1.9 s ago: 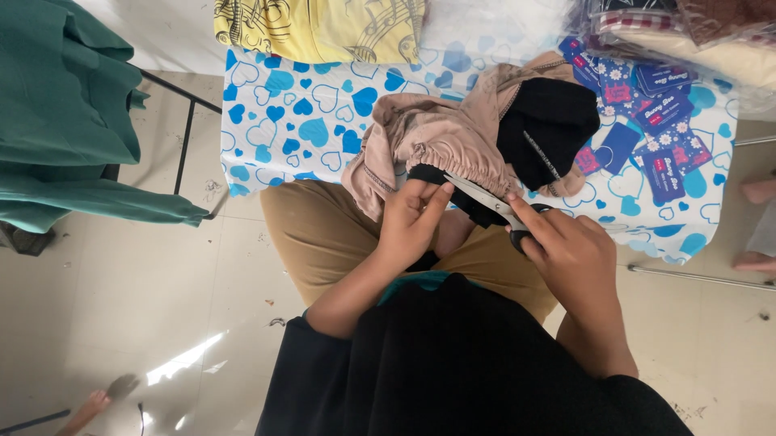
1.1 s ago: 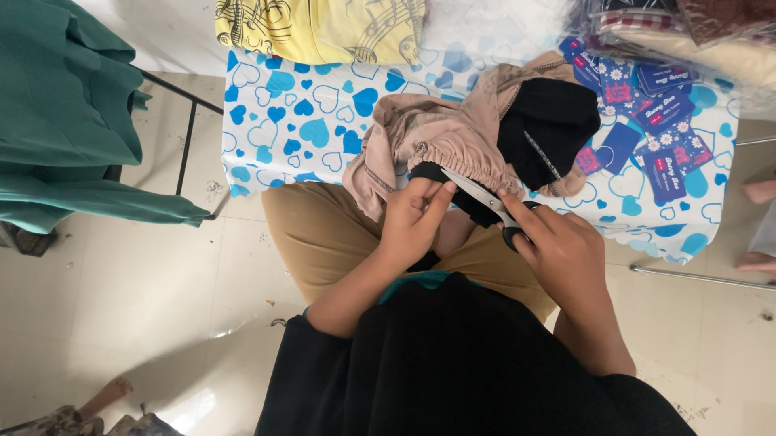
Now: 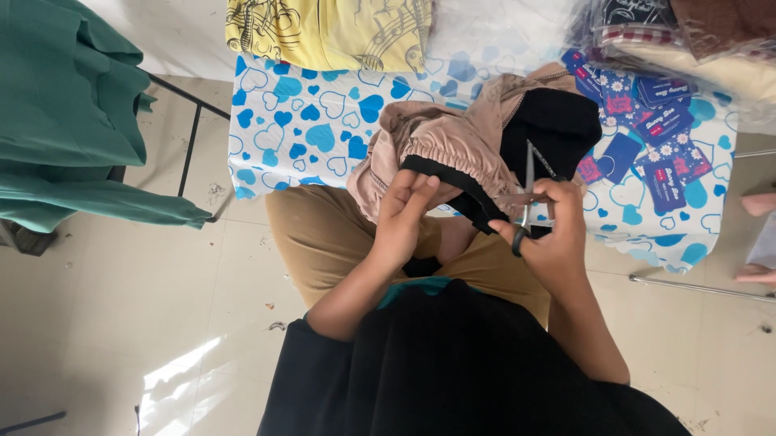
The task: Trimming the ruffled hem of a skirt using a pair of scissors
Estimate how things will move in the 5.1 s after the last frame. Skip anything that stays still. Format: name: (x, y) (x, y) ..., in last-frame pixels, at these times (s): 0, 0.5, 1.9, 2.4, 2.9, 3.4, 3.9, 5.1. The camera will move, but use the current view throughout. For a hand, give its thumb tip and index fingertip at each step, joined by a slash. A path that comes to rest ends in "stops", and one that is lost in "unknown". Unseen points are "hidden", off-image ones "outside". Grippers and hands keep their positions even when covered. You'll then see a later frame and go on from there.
black-handled scissors: (527, 200) (499, 187) (535, 176) (639, 58) (530, 31) (487, 183) (464, 216) (471, 207)
pink and black ruffled skirt: (473, 148) (479, 133) (485, 124) (483, 114) (491, 118) (459, 111) (465, 123) (478, 133)
left hand: (433, 181)/(438, 181) (414, 141)/(408, 106) (455, 128)/(451, 75) (449, 174)/(433, 192) (464, 174)/(482, 143) (369, 118)/(389, 64) (365, 130)/(394, 75) (409, 199)/(404, 118)
right hand: (493, 221)/(539, 190) (485, 188)/(509, 169) (488, 187)/(520, 163) (558, 70)/(602, 60) (475, 27)/(513, 4) (488, 230)/(504, 176) (478, 264)/(465, 226) (481, 251)/(467, 209)

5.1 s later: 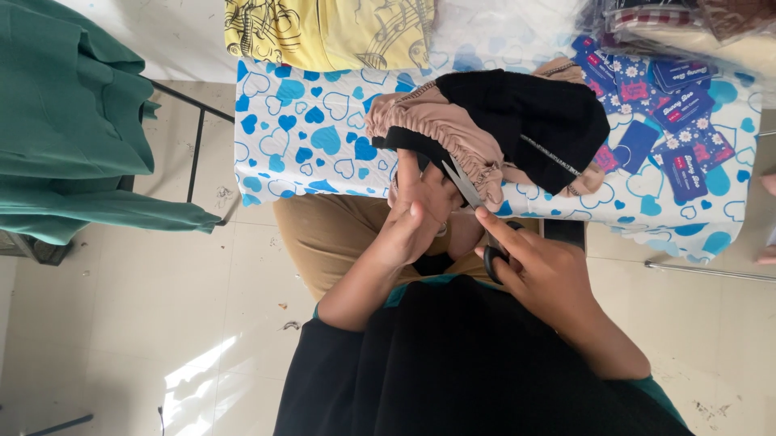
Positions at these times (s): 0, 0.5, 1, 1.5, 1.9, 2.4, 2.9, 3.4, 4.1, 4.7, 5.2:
black-handled scissors: (480, 208) (481, 205) (485, 216) (487, 213) (486, 210) (514, 195) (503, 130) (478, 139) (482, 139) stops
left hand: (417, 204)/(408, 121) (413, 201)/(406, 118) (396, 203)/(413, 117) (450, 225)/(428, 130) (454, 221)/(423, 131) (429, 172)/(407, 119) (465, 144)/(457, 115) (434, 135)/(438, 113) (437, 129)/(445, 110) (437, 133)/(440, 124) (440, 133)/(445, 125)
right hand: (492, 252)/(476, 210) (492, 254)/(481, 214) (496, 265)/(488, 223) (498, 259)/(488, 216) (497, 260)/(487, 217) (513, 241)/(515, 195) (487, 166)/(500, 130) (477, 176)/(489, 139) (477, 174)/(491, 140) stops

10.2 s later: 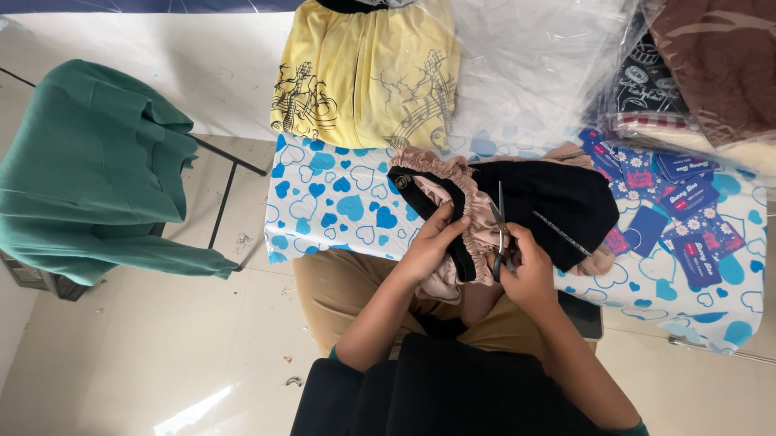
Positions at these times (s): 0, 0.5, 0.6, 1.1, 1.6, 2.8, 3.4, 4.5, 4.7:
black-handled scissors: (501, 225) (543, 226) (554, 220) (611, 218) (638, 201) (512, 273) stops
left hand: (451, 220)/(459, 208) (472, 244)/(473, 212) (475, 249)/(479, 221) (470, 240)/(463, 251) (474, 236)/(465, 242) (472, 227)/(473, 214) (471, 234)/(470, 218) (478, 246)/(457, 202) (478, 244)/(467, 212)
right hand: (493, 256)/(506, 230) (531, 252)/(540, 230) (534, 245)/(543, 223) (580, 250)/(606, 203) (609, 236)/(629, 196) (524, 323)/(515, 283) (524, 318)/(512, 280) (527, 314)/(516, 278) (530, 322)/(517, 282)

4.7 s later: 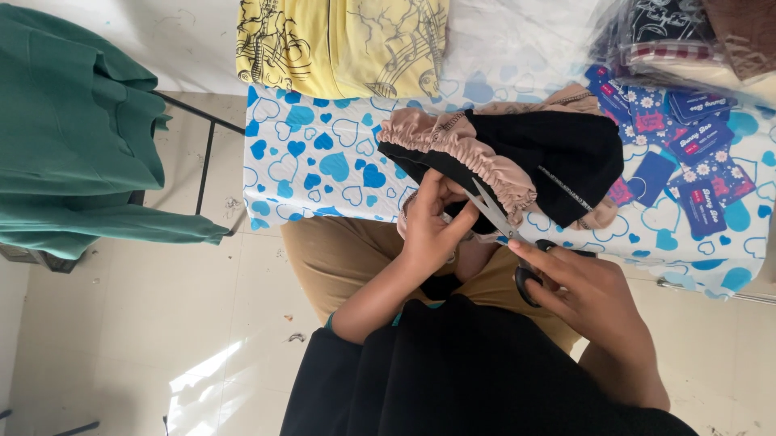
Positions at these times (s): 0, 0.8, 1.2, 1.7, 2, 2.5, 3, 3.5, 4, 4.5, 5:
black-handled scissors: (509, 230) (513, 219) (566, 196) (527, 184) (593, 141) (639, 111) (686, 78) (696, 58) (583, 189) (529, 228) (493, 241)
pink and black ruffled skirt: (507, 165) (509, 164) (505, 164) (498, 164) (503, 157) (506, 171) (513, 170) (526, 159) (522, 160) (528, 159) (522, 156)
left hand: (474, 201)/(462, 165) (477, 202)/(451, 152) (467, 197)/(444, 150) (460, 188)/(455, 142) (489, 215)/(493, 193) (475, 199)/(496, 194) (487, 190)/(489, 169) (468, 174)/(476, 170) (469, 187)/(484, 177) (481, 192)/(483, 135) (434, 191)/(450, 115)
right hand: (529, 279)/(515, 240) (527, 264)/(520, 229) (544, 245)/(575, 182) (494, 214)/(514, 183) (535, 176)/(559, 155) (571, 141)/(603, 122) (604, 109)/(634, 92) (618, 100)/(655, 70) (563, 219)/(591, 177) (506, 266)/(520, 226) (491, 286)/(502, 242)

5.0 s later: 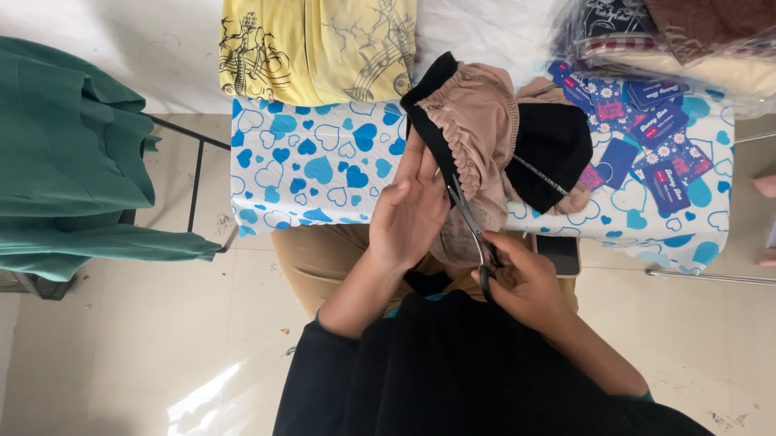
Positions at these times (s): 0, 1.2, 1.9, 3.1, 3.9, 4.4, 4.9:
black-handled scissors: (474, 231) (473, 220) (488, 207) (465, 208) (471, 211) (515, 199) (481, 228)
pink and black ruffled skirt: (491, 145) (485, 155) (493, 157) (489, 148) (482, 151) (499, 160) (490, 162)
left hand: (411, 182)/(423, 113) (400, 200)/(384, 126) (442, 156)/(420, 117) (422, 148)/(432, 117) (437, 192)/(429, 206) (437, 179)/(433, 145) (445, 168)/(420, 119)
right hand: (475, 275)/(483, 231) (484, 263)/(479, 221) (493, 249)/(502, 199) (471, 242)/(470, 206) (474, 249)/(473, 207) (498, 238)/(513, 196) (490, 267)/(489, 225)

